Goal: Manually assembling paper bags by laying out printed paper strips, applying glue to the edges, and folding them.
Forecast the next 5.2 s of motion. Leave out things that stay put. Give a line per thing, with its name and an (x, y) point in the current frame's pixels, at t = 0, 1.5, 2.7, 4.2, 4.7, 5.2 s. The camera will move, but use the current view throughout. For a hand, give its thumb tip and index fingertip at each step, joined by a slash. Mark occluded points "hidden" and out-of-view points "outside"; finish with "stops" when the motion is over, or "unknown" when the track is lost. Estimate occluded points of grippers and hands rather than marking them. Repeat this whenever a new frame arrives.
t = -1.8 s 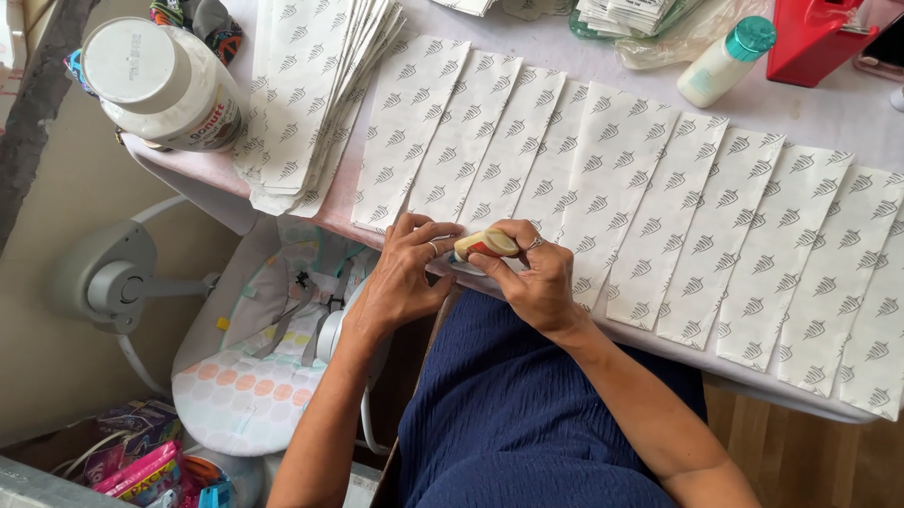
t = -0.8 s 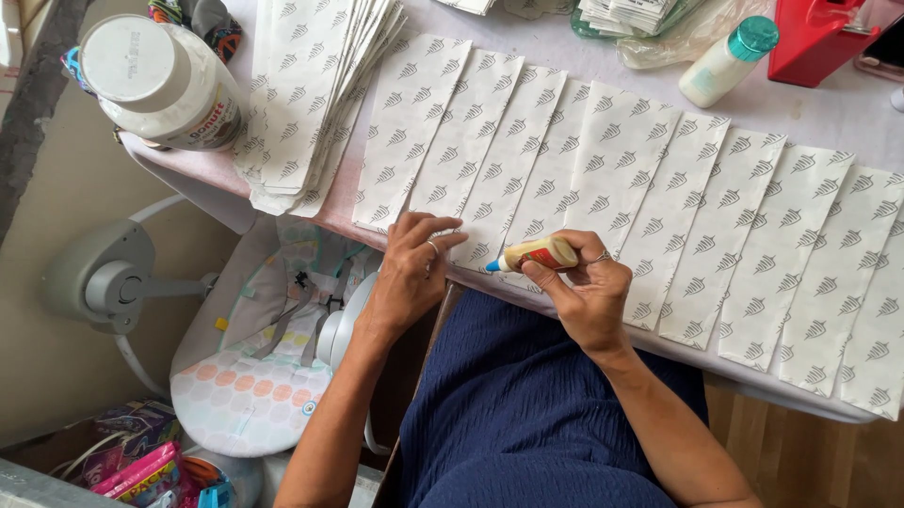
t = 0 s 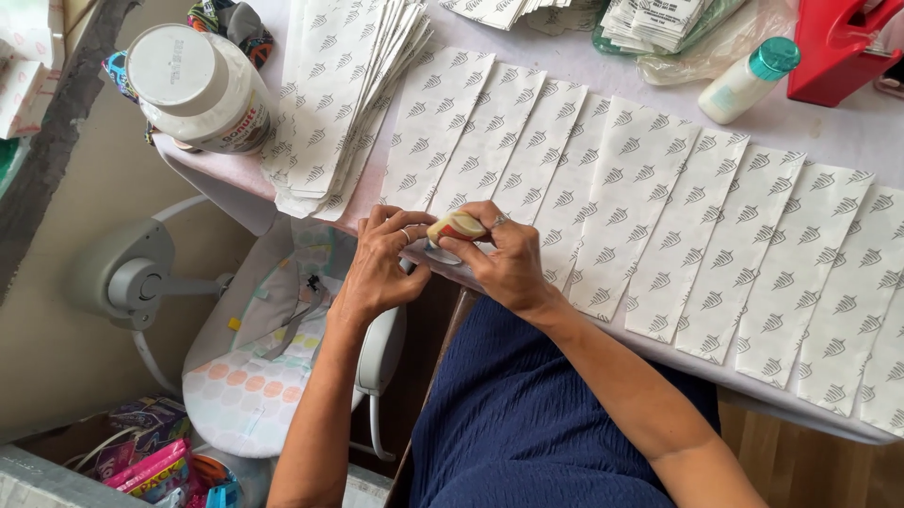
small glue bottle with blue tip: (456, 229) (436, 216) (402, 206) (878, 127) stops
printed paper bag: (888, 367) (888, 367) (888, 367) (888, 367) outside outside
left hand: (427, 265)/(440, 240) (390, 228)/(394, 211) (375, 234)/(393, 211) (888, 339)/(880, 333) outside outside/(896, 416)
right hand: (444, 239)/(459, 219) (424, 224)/(438, 204) (388, 217)/(402, 199) outside outside outside

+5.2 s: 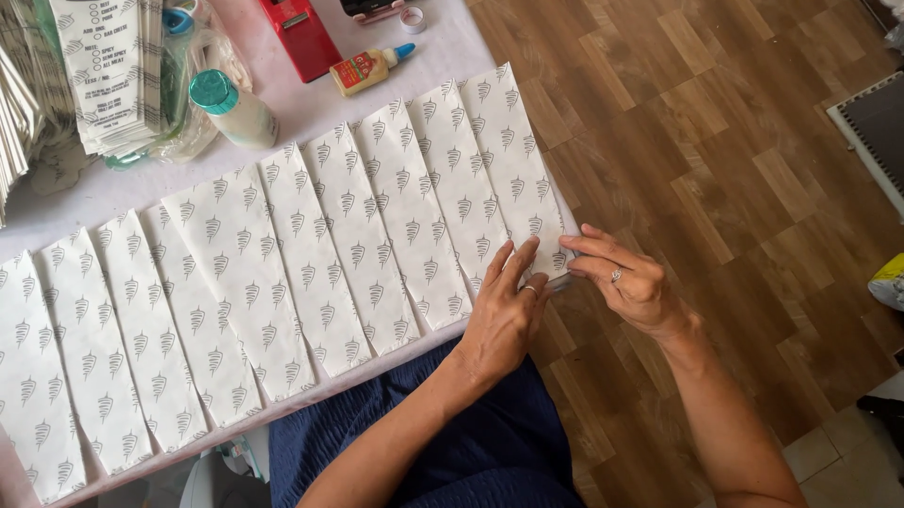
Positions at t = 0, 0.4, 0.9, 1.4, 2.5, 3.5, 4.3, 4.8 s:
left hand: (552, 282)/(541, 281) (547, 279)/(539, 284) (542, 276)/(534, 277) (547, 273)/(536, 270) (492, 314)/(481, 300) (494, 304)/(483, 307) (488, 302)/(485, 291) (459, 327)/(455, 313)
right hand: (572, 264)/(566, 266) (571, 264)/(564, 265) (563, 262)/(579, 260) (562, 256)/(577, 249) (515, 309)/(507, 287) (510, 291)/(523, 289) (512, 280)/(514, 280) (484, 307)/(472, 292)

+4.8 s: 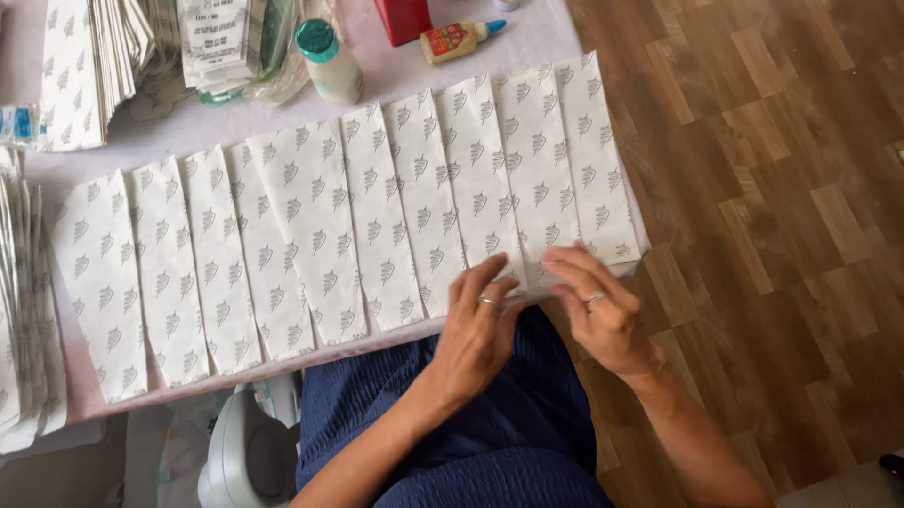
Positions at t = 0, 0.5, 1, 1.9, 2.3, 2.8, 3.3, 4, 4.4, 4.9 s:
left hand: (516, 297)/(517, 282) (491, 302)/(485, 305) (491, 293)/(482, 296) (488, 292)/(489, 288) (459, 313)/(469, 299) (434, 323)/(430, 317) (436, 311)/(428, 316) (446, 303)/(427, 295) (423, 317)/(430, 306) (377, 333)/(367, 320)
right hand: (549, 279)/(540, 263) (518, 294)/(517, 289) (511, 285)/(527, 289) (499, 283)/(515, 279) (503, 285)/(495, 279) (463, 311)/(459, 305) (455, 301)/(466, 308) (457, 297)/(462, 294) (456, 295)/(458, 289) (402, 328)/(394, 314)

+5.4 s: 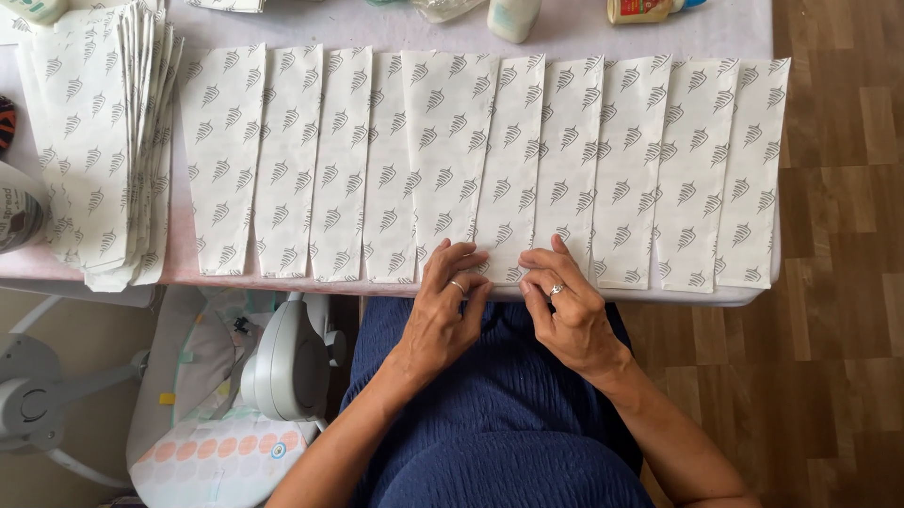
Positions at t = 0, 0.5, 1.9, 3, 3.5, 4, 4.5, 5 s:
left hand: (491, 281)/(483, 284) (484, 281)/(478, 275) (428, 288)/(425, 283) (437, 272)/(419, 260) (417, 271)/(416, 260) (369, 289)/(359, 272) (365, 286)/(362, 287) (369, 275)/(350, 270)
right hand: (518, 280)/(525, 284) (517, 269)/(523, 269) (455, 291)/(457, 283) (453, 271)/(454, 264) (450, 272)/(456, 263) (395, 288)/(392, 273) (397, 282)/(405, 282) (387, 274)/(390, 264)

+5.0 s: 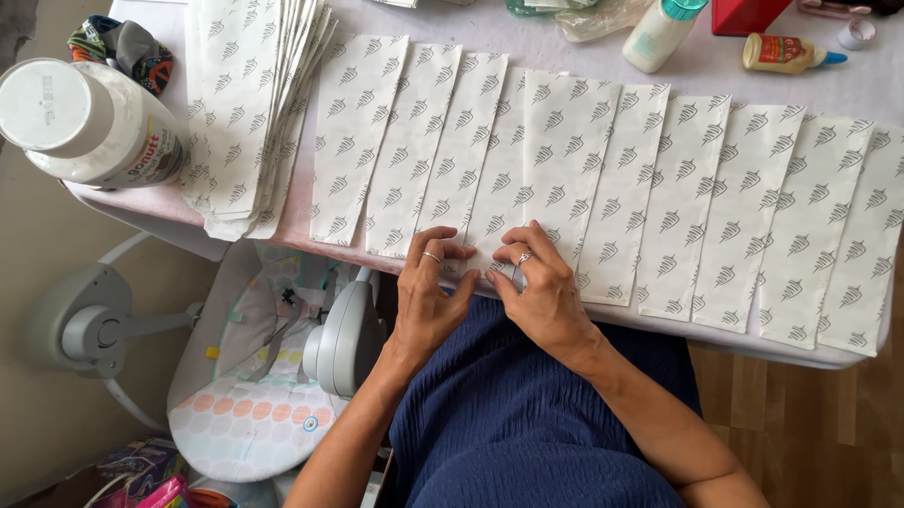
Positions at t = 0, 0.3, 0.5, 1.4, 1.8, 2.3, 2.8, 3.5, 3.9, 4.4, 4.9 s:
left hand: (475, 267)/(463, 259) (481, 267)/(467, 252) (487, 270)/(465, 253) (410, 267)/(404, 245) (414, 267)/(415, 265) (423, 255)/(411, 252) (424, 251)/(407, 236) (405, 247)/(400, 236) (372, 260)/(372, 229) (367, 254)/(367, 255) (375, 242)/(361, 244)
right hand: (491, 270)/(499, 260) (502, 271)/(499, 261) (501, 271)/(499, 260) (455, 272)/(446, 254) (449, 275)/(452, 267) (447, 260)/(457, 262) (449, 257)/(454, 254) (452, 258)/(453, 249) (405, 262)/(400, 243) (398, 262)/(401, 257) (400, 248)/(412, 255)

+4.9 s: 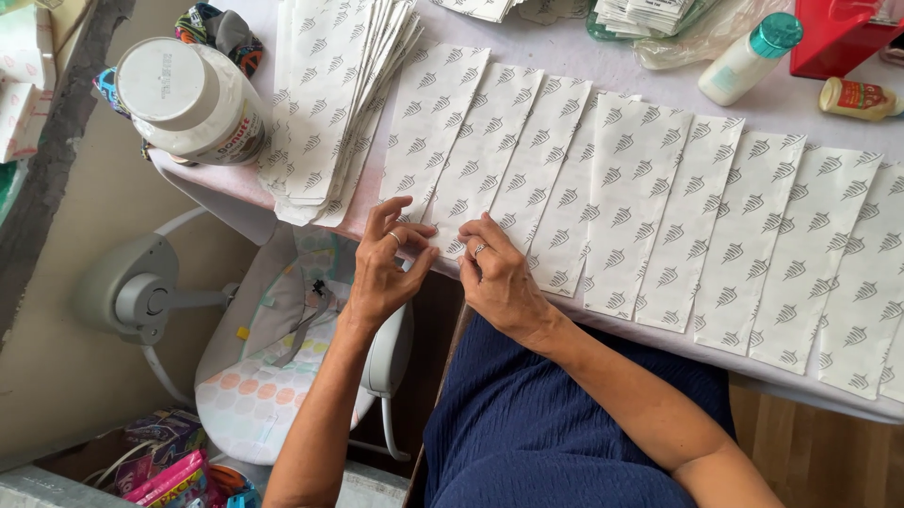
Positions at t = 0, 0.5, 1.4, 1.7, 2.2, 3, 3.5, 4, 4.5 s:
printed paper bag: (429, 137) (429, 137) (429, 143) (431, 143) (432, 145) (437, 145) (440, 147) (439, 149) (451, 147)
left hand: (437, 246)/(424, 247) (418, 237)/(418, 229) (383, 242)/(380, 217) (380, 238)/(378, 231) (382, 230)/(373, 232) (393, 228)/(366, 209) (377, 222)/(368, 214) (377, 222)/(371, 216) (512, 297)/(509, 292)
right hand: (458, 255)/(469, 263) (461, 256)/(465, 249) (406, 252)/(406, 235) (405, 253)/(409, 244) (405, 236)/(417, 241) (410, 241)/(417, 234) (410, 241)/(417, 233) (413, 243)/(414, 233) (591, 369)/(593, 353)

